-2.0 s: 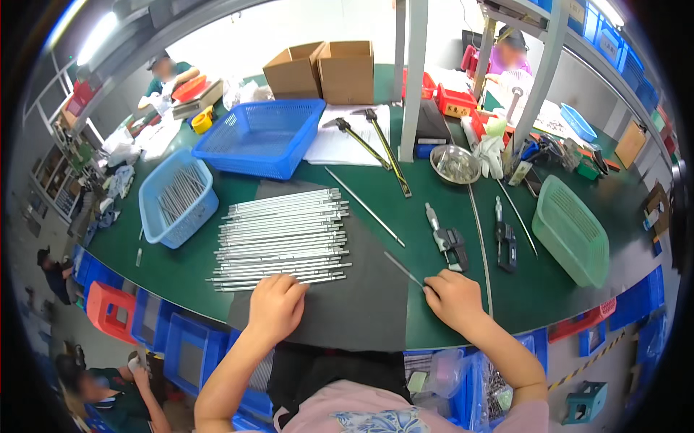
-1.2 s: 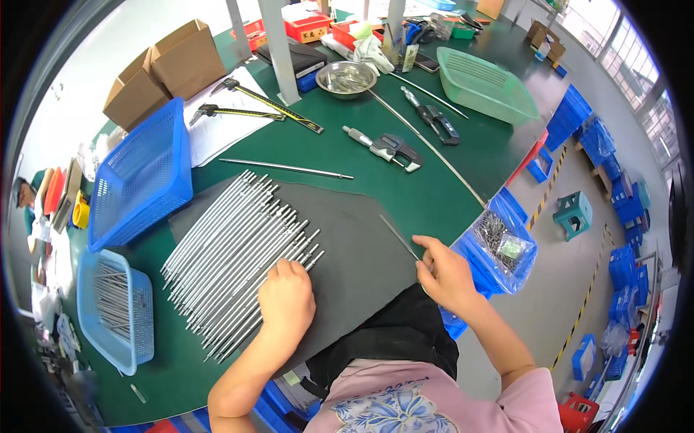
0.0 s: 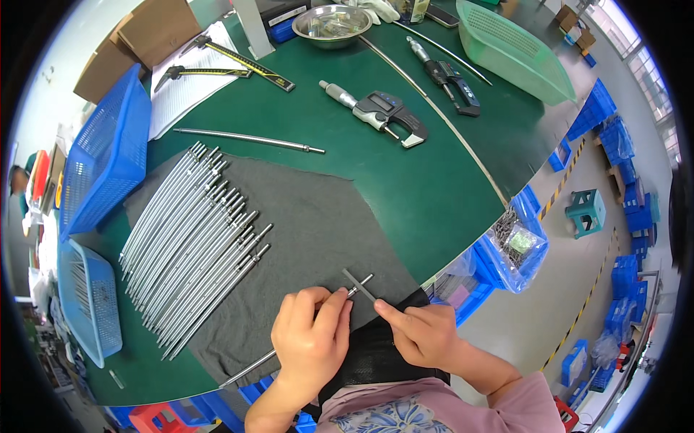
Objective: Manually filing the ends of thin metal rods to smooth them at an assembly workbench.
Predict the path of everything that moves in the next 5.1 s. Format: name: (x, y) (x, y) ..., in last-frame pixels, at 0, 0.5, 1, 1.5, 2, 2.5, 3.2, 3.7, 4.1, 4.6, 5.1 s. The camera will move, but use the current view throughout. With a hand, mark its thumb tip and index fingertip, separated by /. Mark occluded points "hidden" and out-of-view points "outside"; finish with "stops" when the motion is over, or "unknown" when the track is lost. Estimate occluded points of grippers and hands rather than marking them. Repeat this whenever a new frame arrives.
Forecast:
flat gray hand file: (363, 289) (354, 281) (358, 286) (372, 302) (369, 300) (348, 278) (370, 303) (357, 294) (379, 317) (367, 301) (351, 284)
right hand: (397, 324)/(375, 301) (397, 325)/(370, 299) (398, 332)/(373, 304) (408, 338)/(385, 315) (399, 339)/(376, 312) (391, 324)/(362, 295) (408, 341)/(384, 314) (390, 333)/(368, 308) (417, 349)/(393, 327) (407, 340)/(384, 314) (387, 328)/(365, 301)

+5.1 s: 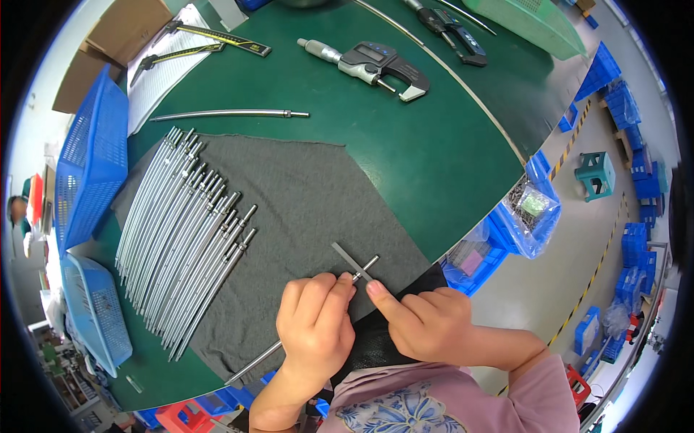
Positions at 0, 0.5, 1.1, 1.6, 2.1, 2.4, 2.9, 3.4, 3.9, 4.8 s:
thin metal rod with collar: (274, 347) (275, 345) (274, 347) (275, 346) (262, 364) (297, 316) (299, 310) stops
flat gray hand file: (354, 264) (349, 257) (355, 263) (354, 265) (416, 253) (441, 256) (404, 272) (403, 264) (400, 256) (402, 280)
left hand: (346, 292)/(348, 276) (345, 294)/(349, 277) (344, 296)/(349, 280) (344, 292)/(347, 279) (335, 298)/(333, 294) (384, 287)/(389, 276) stops
right hand: (397, 310)/(370, 284) (399, 305)/(366, 275) (397, 314)/(371, 288) (399, 315)/(372, 288) (438, 291)/(430, 269) (450, 300)/(451, 274) (424, 320)/(419, 289) (417, 321)/(412, 287) (416, 320)/(411, 288) (410, 314)/(404, 290)

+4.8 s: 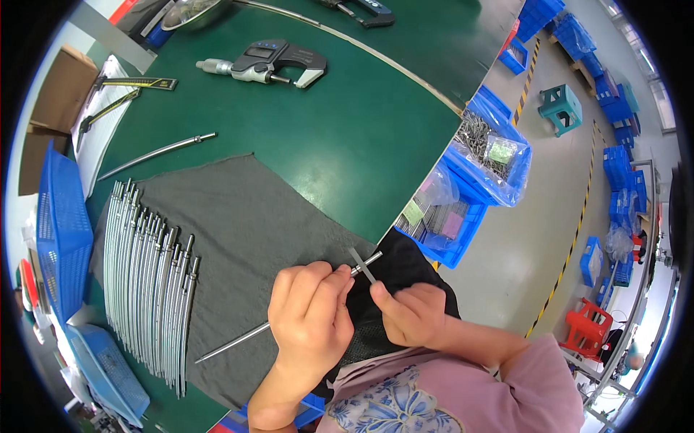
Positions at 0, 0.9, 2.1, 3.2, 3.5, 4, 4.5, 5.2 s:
flat gray hand file: (364, 268) (355, 257) (383, 207) (367, 204) (385, 258) (347, 260) (344, 257) (358, 272)
right hand: (386, 300)/(366, 279) (394, 307)/(366, 279) (371, 263)/(370, 248) (369, 266)/(372, 247) (377, 294)/(381, 278) (360, 293)/(361, 295) (362, 289)/(373, 302) (360, 291)/(370, 298)

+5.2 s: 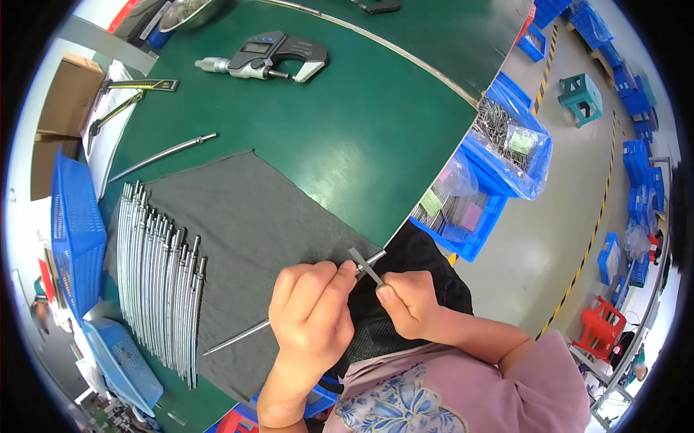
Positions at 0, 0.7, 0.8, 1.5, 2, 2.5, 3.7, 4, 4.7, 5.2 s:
flat gray hand file: (369, 270) (366, 271) (354, 260) (365, 273) (351, 262) (345, 255) (399, 249) (397, 232) (364, 257) (375, 262)
left hand: (343, 285)/(348, 264) (337, 287)/(345, 264) (341, 287)/(349, 265) (337, 288)/(347, 266) (338, 285)/(343, 269) (338, 284)/(345, 267) (341, 277)/(343, 267) (344, 275)/(346, 269) (348, 272)/(349, 266) (350, 278)/(352, 264)
right hand: (370, 290)/(380, 296) (366, 282)/(381, 292) (368, 284)/(383, 293) (368, 290)/(380, 298) (368, 288)/(384, 299) (364, 288)/(379, 296) (412, 275)/(404, 249) (423, 269)/(406, 243) (403, 305)/(377, 273) (395, 302)/(373, 276)

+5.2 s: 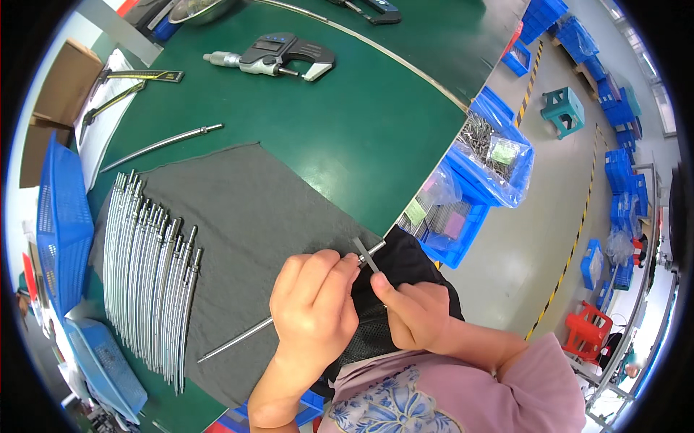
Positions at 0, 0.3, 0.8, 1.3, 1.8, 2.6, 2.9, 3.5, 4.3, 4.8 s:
thin metal rod with collar: (268, 322) (268, 324) (267, 323) (268, 323) (268, 326) (264, 324) (262, 325) (266, 325) (241, 358) outside
flat gray hand file: (369, 259) (368, 260) (367, 260) (373, 268) (378, 277) (400, 212) (392, 201) (395, 195) (413, 146) (268, 292)
left hand: (346, 273)/(350, 257) (347, 275)/(351, 259) (346, 278)/(352, 260) (348, 278)/(352, 262) (346, 278)/(351, 263) (345, 274)/(348, 266) (343, 273)/(346, 266) (347, 271)/(348, 264) (333, 299)/(333, 292) unknown
right hand: (389, 299)/(369, 270) (389, 295)/(370, 268) (401, 308)/(375, 275) (400, 315)/(379, 280) (403, 318)/(381, 283) (409, 266)/(402, 237) (380, 257)/(378, 230) (380, 250)/(383, 238) (415, 226)/(415, 219) (305, 353)/(286, 333)

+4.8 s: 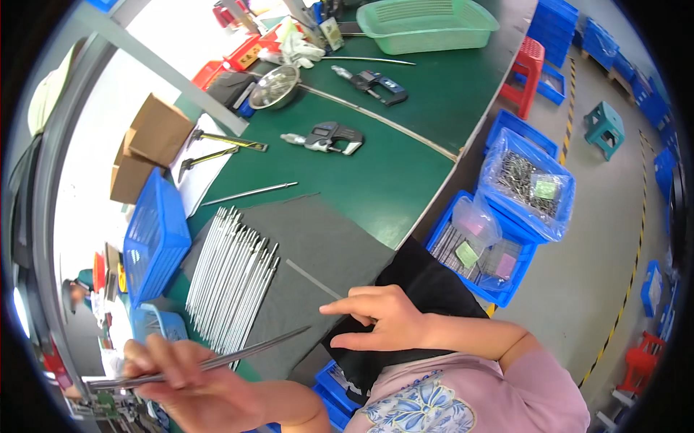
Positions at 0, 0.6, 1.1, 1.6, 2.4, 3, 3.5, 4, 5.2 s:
thin metal rod with collar: (217, 363) (287, 338) (320, 320) (311, 327) (310, 325) (312, 326) (312, 327) (312, 327) hidden
flat gray hand file: (318, 283) (367, 259) (373, 236) (394, 271) (379, 275) (392, 291) (394, 296) (396, 298) (381, 285)
left hand: (153, 370)/(137, 350) (197, 363)/(198, 351) (350, 319)/(338, 306) (371, 292)/(369, 286) stops
right hand: (336, 332)/(324, 311) (372, 302)/(370, 303) (379, 274)/(379, 277) (415, 287)/(412, 273) (396, 302)/(393, 303) (400, 308)/(393, 308) stops

